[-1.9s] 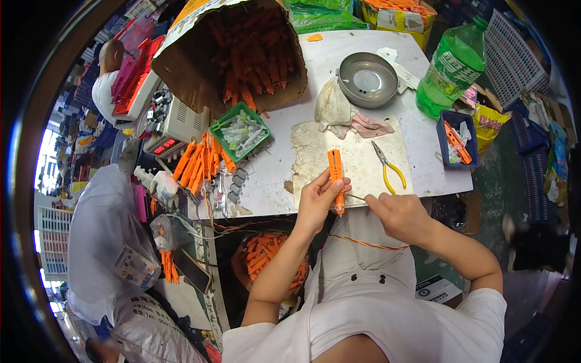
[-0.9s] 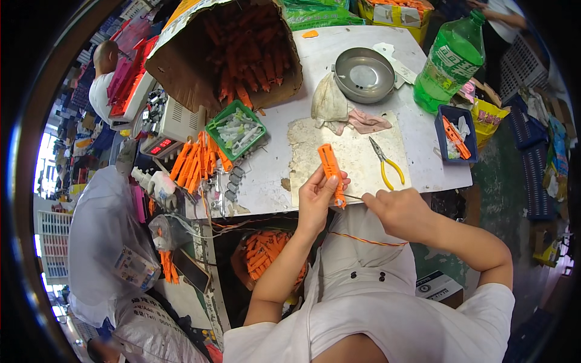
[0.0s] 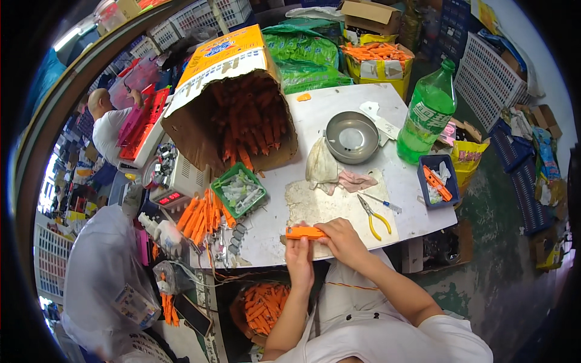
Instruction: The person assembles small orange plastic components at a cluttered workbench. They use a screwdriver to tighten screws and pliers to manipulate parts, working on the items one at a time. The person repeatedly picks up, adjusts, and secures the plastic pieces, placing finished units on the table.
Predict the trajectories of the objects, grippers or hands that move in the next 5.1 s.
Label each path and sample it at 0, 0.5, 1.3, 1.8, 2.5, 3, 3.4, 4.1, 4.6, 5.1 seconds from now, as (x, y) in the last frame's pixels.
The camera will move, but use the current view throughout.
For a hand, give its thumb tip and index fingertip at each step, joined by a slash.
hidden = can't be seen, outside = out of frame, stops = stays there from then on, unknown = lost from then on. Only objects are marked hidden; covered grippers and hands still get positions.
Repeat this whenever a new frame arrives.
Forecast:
orange plastic housing base with mechanism: (301, 239) (320, 241) (320, 243) (326, 242) (323, 242) (319, 245) stops
orange plastic housing cover: (306, 232) (324, 220) (333, 207) stops
left hand: (303, 237)/(297, 224) (308, 244)/(296, 227) (313, 253)/(310, 246) (316, 249)/(317, 243) (314, 251)/(312, 242) (315, 253)/(311, 246) (315, 253)/(312, 248) unknown
right hand: (322, 240)/(319, 224) (337, 229)/(334, 215) (335, 231)/(336, 227) (336, 227)/(335, 224) (333, 228)/(331, 225) (318, 237)/(321, 235) (318, 238)/(321, 236) (325, 251)/(321, 239) stops

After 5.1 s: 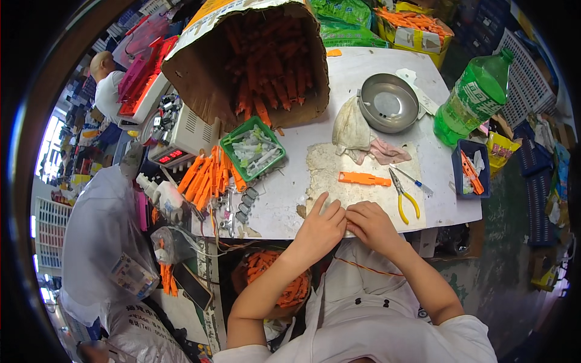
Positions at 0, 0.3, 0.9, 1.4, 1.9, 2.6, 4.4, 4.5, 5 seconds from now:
small silver motor: (325, 219) (325, 219) (324, 219) (325, 219) (327, 219) (333, 239) (326, 219) stops
left hand: (338, 228)/(339, 218) (332, 226)/(332, 215) (322, 224)/(319, 211) (324, 223)/(323, 214) (326, 223)/(324, 214) (330, 247)/(333, 231) (324, 222)/(325, 213) stops
right hand: (348, 228)/(346, 214) (346, 227)/(343, 213) (379, 224)/(384, 215) (338, 227)/(337, 211) (339, 227)/(339, 213) (348, 248)/(355, 231) (344, 235)/(347, 217) (367, 288)/(366, 272) outside

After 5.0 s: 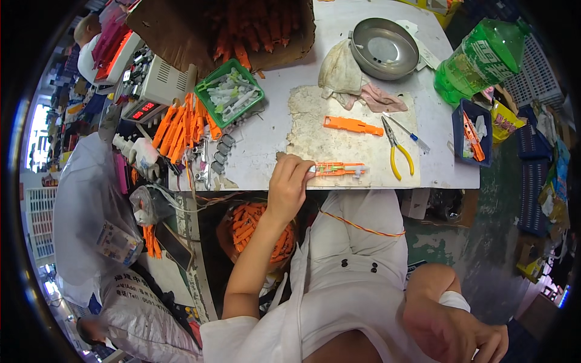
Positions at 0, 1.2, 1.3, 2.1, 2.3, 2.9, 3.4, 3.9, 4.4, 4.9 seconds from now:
orange plastic housing base with mechanism: (337, 169) (347, 168) (347, 168) (349, 167) (348, 168) (340, 170) stops
small light green plastic gear: (332, 168) (332, 168) (332, 168) hidden hidden (392, 196) (425, 211) (443, 215) hidden hidden
left hand: (310, 175)/(310, 165) (323, 172)/(323, 169) (323, 172)/(324, 167) (326, 172)/(326, 165) (329, 169)/(330, 164) (382, 195)/(378, 189) (411, 207)/(414, 202) (428, 211)/(439, 210) (472, 155)/(472, 146) (207, 142)/(200, 136)
right hand: outside outside outside outside outside (446, 362)/outside (411, 223)/(440, 195) (440, 206)/(437, 204) (507, 217)/(503, 207) (489, 187)/(481, 183)

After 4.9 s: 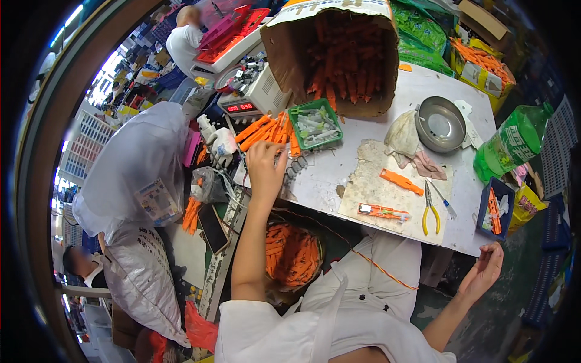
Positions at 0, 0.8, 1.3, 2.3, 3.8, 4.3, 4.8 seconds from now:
left hand: (287, 155)/(283, 149) (297, 123)/(296, 119) (300, 122)/(299, 121) (394, 231)/(400, 236) (385, 232)/(388, 237) (386, 233)/(389, 237) (364, 231)/(364, 214)
right hand: (497, 252)/(491, 248) (468, 236)/(461, 240) (460, 238)/(456, 239) (404, 231)/(411, 226) (392, 235)/(400, 227) (394, 235)/(401, 230) (381, 213)/(384, 210)

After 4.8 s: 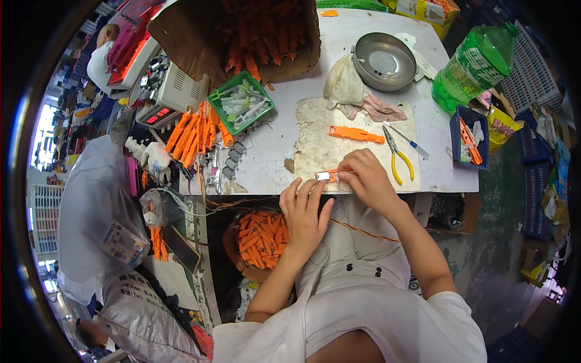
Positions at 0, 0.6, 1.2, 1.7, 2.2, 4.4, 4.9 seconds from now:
orange plastic housing base with mechanism: (335, 175) (335, 176) (341, 176) (339, 179) (346, 181) (352, 170) (353, 169)
orange plastic housing cover: (357, 134) (357, 134) (349, 153) (339, 175) (346, 178) (352, 167) (353, 166)
left hand: (330, 201)/(323, 183) (342, 202)/(335, 180) (331, 201)/(308, 173) (327, 182)/(323, 169) (328, 184)/(326, 173) (334, 179)/(329, 169) (337, 180)/(331, 169)
right hand: (342, 176)/(345, 171) (338, 173)/(339, 167) (357, 163)/(354, 146) (351, 183)/(344, 168) (368, 179)/(376, 167) unknown

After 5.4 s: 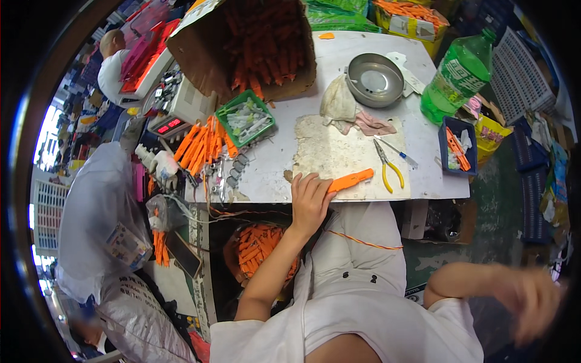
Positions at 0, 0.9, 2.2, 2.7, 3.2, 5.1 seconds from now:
orange plastic housing base with mechanism: (350, 182) (369, 205) (337, 197) (360, 187) (344, 173) (392, 118)
orange plastic housing cover: (350, 181) (369, 203) (337, 195) (360, 186) (344, 172) (392, 117)
power test plug with twisted orange wire: hidden hidden (420, 214) (417, 230) (366, 206) hidden
left hand: (333, 194)/(330, 182) (361, 223)/(361, 208) (337, 207)/(344, 186) (365, 197)/(362, 177) (356, 182)/(345, 162) (279, 221)/(440, 125)
right hand: (535, 302)/(539, 287) (379, 195)/(368, 187) (434, 209)/(421, 210) (394, 234)/(405, 213) (348, 203)/(362, 195) (384, 136)/(392, 145)

